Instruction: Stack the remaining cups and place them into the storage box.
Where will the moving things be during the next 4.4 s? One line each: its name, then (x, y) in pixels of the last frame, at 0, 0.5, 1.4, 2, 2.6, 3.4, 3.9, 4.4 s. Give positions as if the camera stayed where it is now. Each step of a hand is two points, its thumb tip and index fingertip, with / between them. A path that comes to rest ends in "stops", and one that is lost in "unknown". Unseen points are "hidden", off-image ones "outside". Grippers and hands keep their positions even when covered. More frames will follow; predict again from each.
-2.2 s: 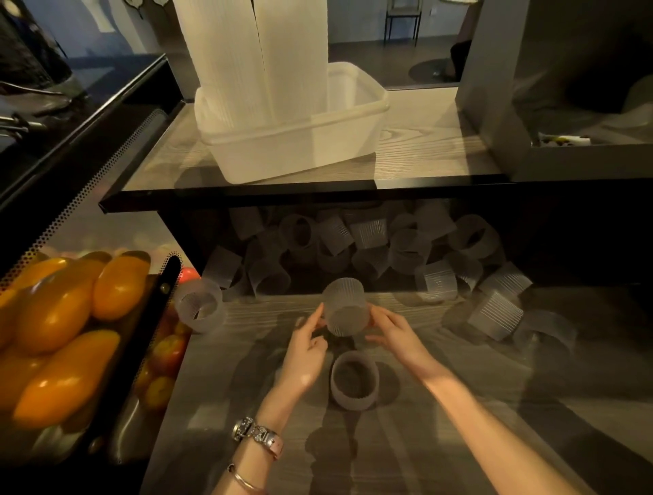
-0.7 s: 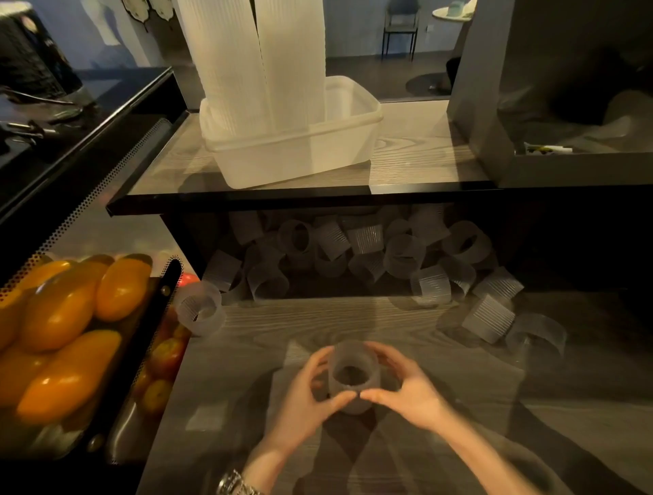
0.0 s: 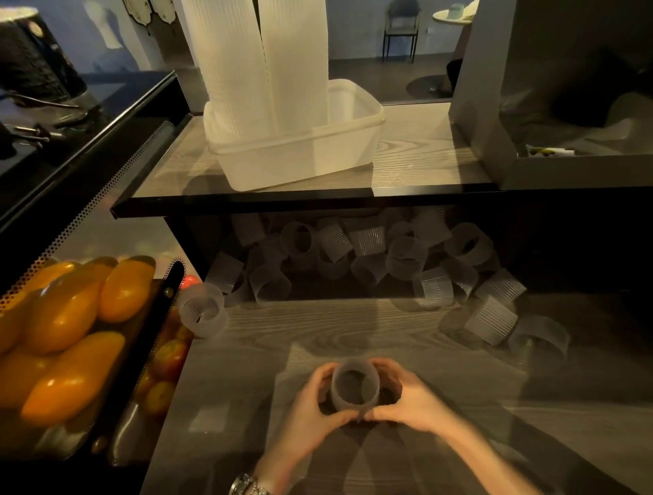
translucent ribbed plastic cup: (270, 284) (270, 284) (304, 309) (338, 327) (357, 390) (387, 375) stops
translucent ribbed plastic cup: (434, 288) (434, 288) (434, 288) (434, 288) (434, 288) (434, 288) (434, 298) (390, 314)
left hand: (362, 419)/(342, 369) (269, 302)/(251, 292) (299, 323)/(278, 307) (343, 347)/(323, 311) (362, 422)/(341, 377) (397, 334)/(381, 312) (426, 300)/(434, 299) (385, 307)/(366, 295)
right hand: (363, 414)/(363, 362) (309, 299)/(311, 286) (315, 319)/(325, 293) (348, 344)/(349, 307) (369, 421)/(369, 372) (437, 323)/(437, 285) (435, 307)/(431, 274) (382, 322)/(400, 301)

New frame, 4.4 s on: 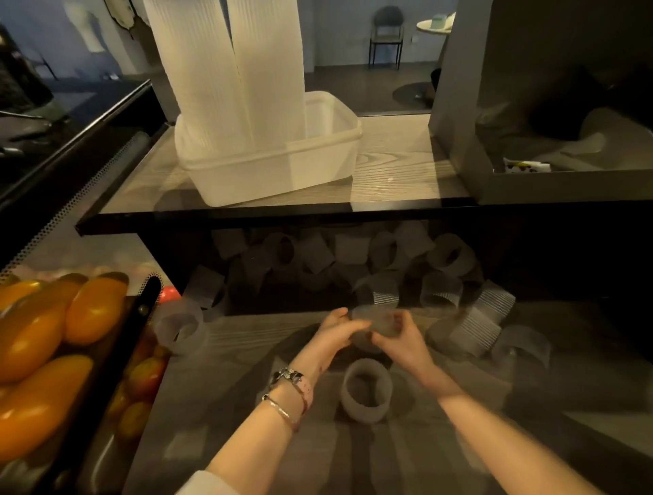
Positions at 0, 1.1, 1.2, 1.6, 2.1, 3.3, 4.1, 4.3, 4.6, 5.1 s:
translucent ribbed plastic cup: (373, 327) (363, 377) (364, 382) (368, 390) (366, 390) (366, 394) (366, 394) (366, 394) hidden hidden
translucent ribbed plastic cup: (380, 291) (380, 291) (380, 291) (380, 291) (380, 291) (359, 329) (358, 335) (363, 363) (368, 397) (368, 395)
left hand: (368, 321)/(349, 308) (371, 409)/(346, 347) (370, 414)/(347, 353) (385, 421)/(360, 366) (350, 418)/(353, 356) (346, 341)/(347, 301) (361, 336)/(346, 316) (367, 370)/(349, 334) (367, 415)/(355, 365) (370, 420)/(357, 367)
right hand: (366, 335)/(384, 314) (375, 402)/(380, 356) (374, 406)/(382, 359) (377, 420)/(385, 375) (389, 422)/(385, 376) (366, 341)/(368, 308) (371, 334)/(373, 320) (375, 370)/(379, 338) (382, 416)/(382, 370) (385, 417)/(383, 369)

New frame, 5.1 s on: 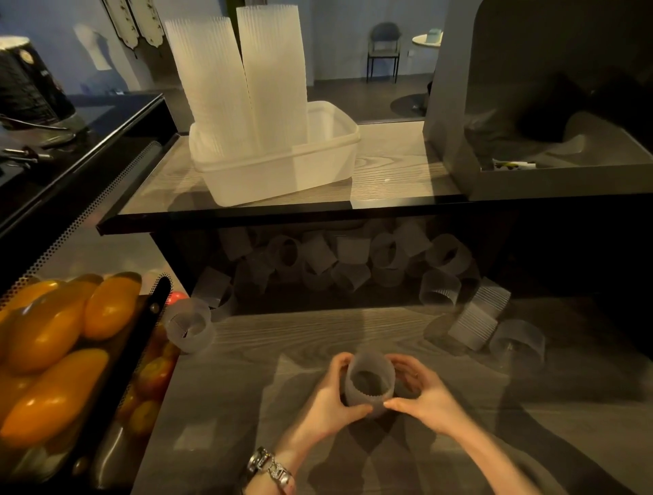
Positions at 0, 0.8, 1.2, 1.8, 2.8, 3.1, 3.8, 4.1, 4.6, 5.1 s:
translucent ribbed plastic cup: (472, 327) (468, 326) (452, 328) (406, 343) (371, 375) (370, 382) (382, 410) stops
translucent ribbed plastic cup: (517, 344) (517, 344) (517, 344) (517, 344) (517, 344) (517, 344) (486, 337) (478, 337) (444, 328) (366, 328)
left hand: (372, 409)/(359, 359) (470, 363)/(451, 330) (448, 358)/(428, 307) (393, 355)/(390, 320) (370, 404)/(357, 351) (375, 409)/(357, 359) (411, 363)/(394, 319) (454, 332)/(445, 311) (442, 345)/(424, 313) (372, 350)/(356, 302)
right hand: (386, 406)/(384, 361) (455, 340)/(471, 308) (447, 352)/(448, 305) (406, 363)/(408, 341) (376, 402)/(385, 363) (376, 407)/(385, 371) (469, 337)/(487, 313) (479, 329)/(522, 332) (444, 340)/(453, 325) (374, 347)/(386, 312)

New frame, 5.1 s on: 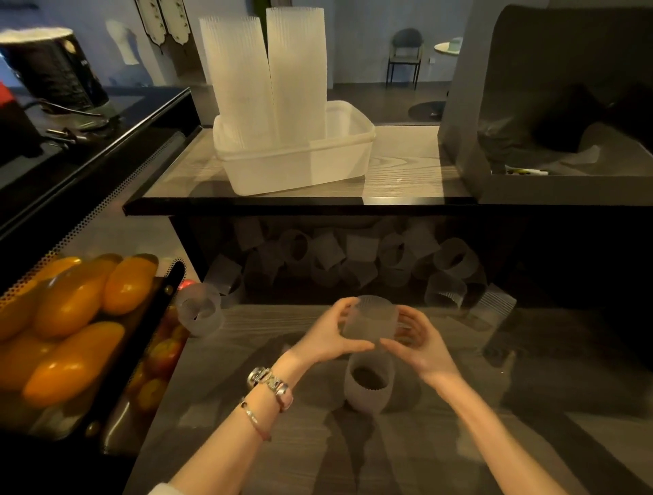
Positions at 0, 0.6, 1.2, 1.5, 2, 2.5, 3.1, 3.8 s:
translucent ribbed plastic cup: (369, 320) (371, 373) (371, 374) (371, 374) (371, 374) (371, 374) (371, 374) hidden
translucent ribbed plastic cup: (359, 272) (359, 272) (359, 272) (359, 272) (364, 279) (354, 302) (348, 313) (374, 357)
left hand: (375, 344)/(362, 297) (375, 402)/(364, 350) (356, 346)/(342, 313) (342, 290)/(337, 275) (358, 275)/(348, 282) (343, 323)/(339, 290) (352, 327)/(334, 299) (380, 379)/(359, 341)
right hand: (376, 341)/(390, 308) (378, 404)/(385, 360) (402, 375)/(394, 339) (386, 314)/(387, 292) (374, 290)/(374, 291) (365, 328)/(369, 301) (353, 327)/(361, 307) (384, 378)/(385, 337)

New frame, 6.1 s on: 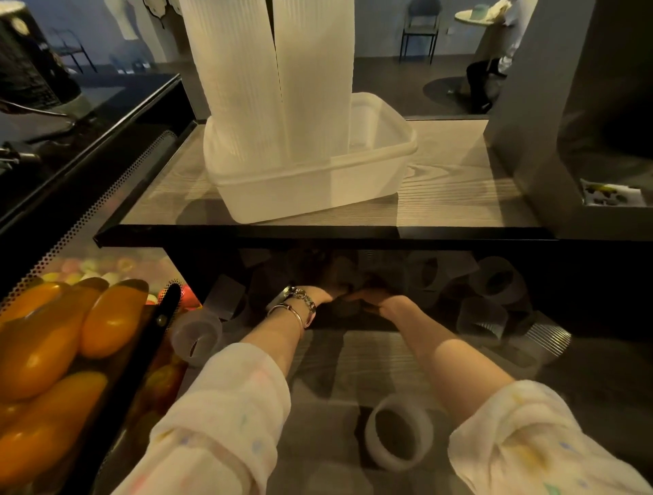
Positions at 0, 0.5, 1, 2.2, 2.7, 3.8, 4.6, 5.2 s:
translucent ribbed plastic cup: (344, 281) (337, 311) (366, 354) (409, 441) (403, 441) (403, 445) hidden hidden
translucent ribbed plastic cup: hidden hidden hidden (364, 375) (364, 375) (384, 363) (401, 427) (405, 407)
right hand: (342, 299)/(349, 284) (336, 341)/(341, 325) (363, 382)/(364, 326) (404, 482)/(413, 401) (401, 493)/(408, 401) (395, 367)/(396, 339) (412, 476)/(419, 412) (422, 450)/(424, 383)

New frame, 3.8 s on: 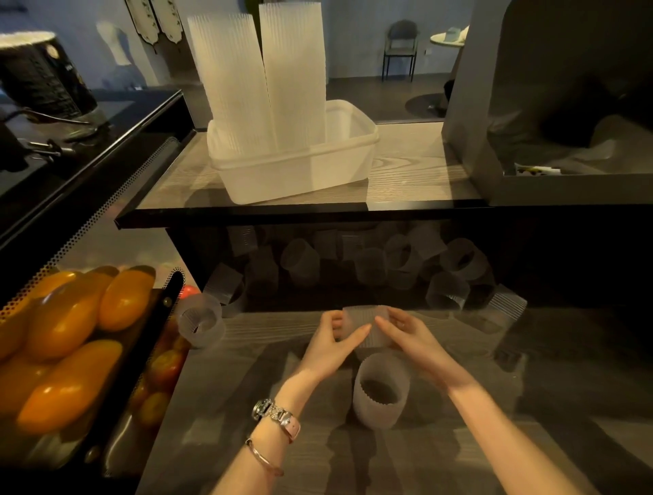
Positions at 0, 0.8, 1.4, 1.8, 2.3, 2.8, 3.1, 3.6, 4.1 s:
translucent ribbed plastic cup: (364, 326) (381, 380) (385, 365) (384, 370) (384, 370) (384, 370) (384, 370) (384, 370) hidden
translucent ribbed plastic cup: (447, 292) (447, 292) (447, 292) (447, 292) (448, 290) (409, 311) (383, 328) (388, 306) (388, 358)
left hand: (368, 329)/(346, 308) (382, 413)/(367, 363) (394, 394)/(371, 338) (410, 308)/(410, 294) (433, 303)/(430, 287) (397, 316)/(396, 291) (379, 346)/(374, 313) (391, 296)/(377, 295) (393, 377)/(375, 327)
right hand: (372, 322)/(373, 305) (389, 413)/(394, 361) (397, 392)/(398, 338) (457, 320)/(477, 296) (448, 320)/(468, 296) (406, 330)/(416, 291) (385, 346)/(393, 313) (394, 303)/(395, 293) (393, 389)/(401, 333)

